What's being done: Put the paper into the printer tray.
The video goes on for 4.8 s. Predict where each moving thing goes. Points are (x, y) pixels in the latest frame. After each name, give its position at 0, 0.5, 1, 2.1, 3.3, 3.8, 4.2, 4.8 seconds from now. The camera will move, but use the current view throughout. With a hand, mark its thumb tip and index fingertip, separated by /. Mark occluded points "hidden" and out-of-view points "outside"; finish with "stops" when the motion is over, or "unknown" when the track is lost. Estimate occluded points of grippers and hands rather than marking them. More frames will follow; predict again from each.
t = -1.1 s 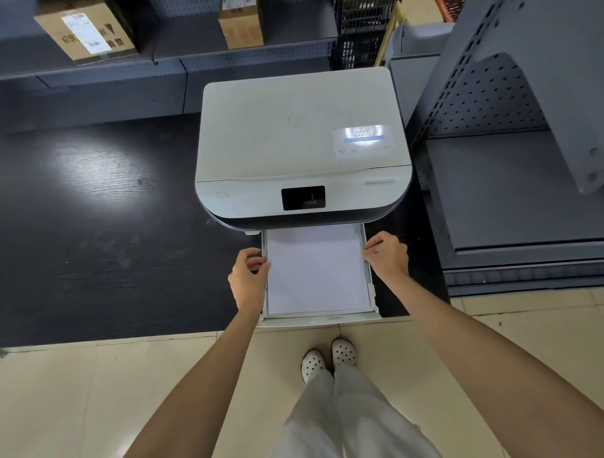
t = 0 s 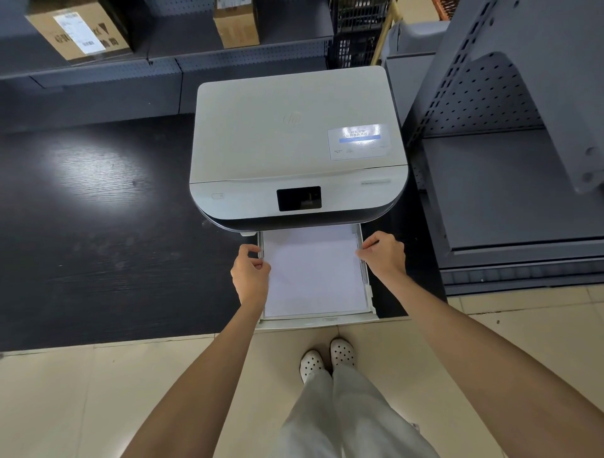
left hand: (262, 266)/(259, 251) (257, 265)/(261, 244) (259, 264)/(255, 232) (267, 266)/(265, 228) (260, 262)/(259, 259) (260, 267)/(259, 261) (287, 310)/(282, 295) (273, 324)/(281, 316)
right hand: (359, 252)/(362, 248) (365, 252)/(364, 249) (365, 252)/(364, 249) (365, 252)/(364, 250) (362, 250)/(364, 250) (362, 254)/(363, 251) (337, 317)/(338, 299) (352, 312)/(345, 308)

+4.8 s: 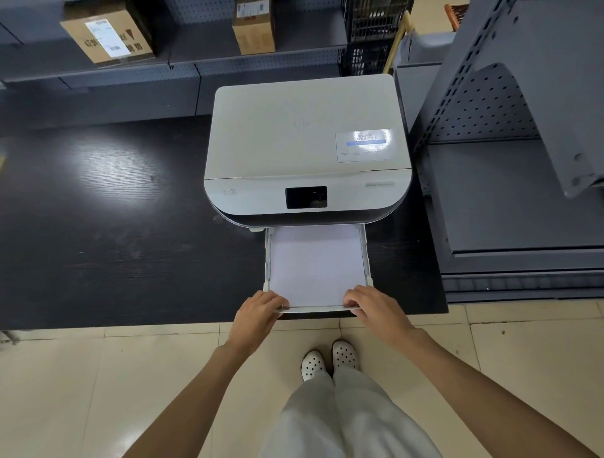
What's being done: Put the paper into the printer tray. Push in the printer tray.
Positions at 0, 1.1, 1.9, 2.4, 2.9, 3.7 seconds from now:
white paper sheets: (316, 265) (313, 236) (310, 229) hidden hidden hidden
white printer paper tray: (318, 309) (314, 254) (310, 235) (311, 226) (309, 226) (306, 225)
left hand: (277, 316)/(285, 309) (276, 258)/(282, 252) (268, 241)/(283, 220) (265, 232)/(291, 192) (276, 228)/(280, 184) (280, 228)/(282, 184)
right hand: (353, 308)/(346, 304) (347, 257)/(342, 248) (358, 241)/(333, 218) (355, 227)/(331, 182) (351, 226)/(336, 178) (330, 217)/(335, 177)

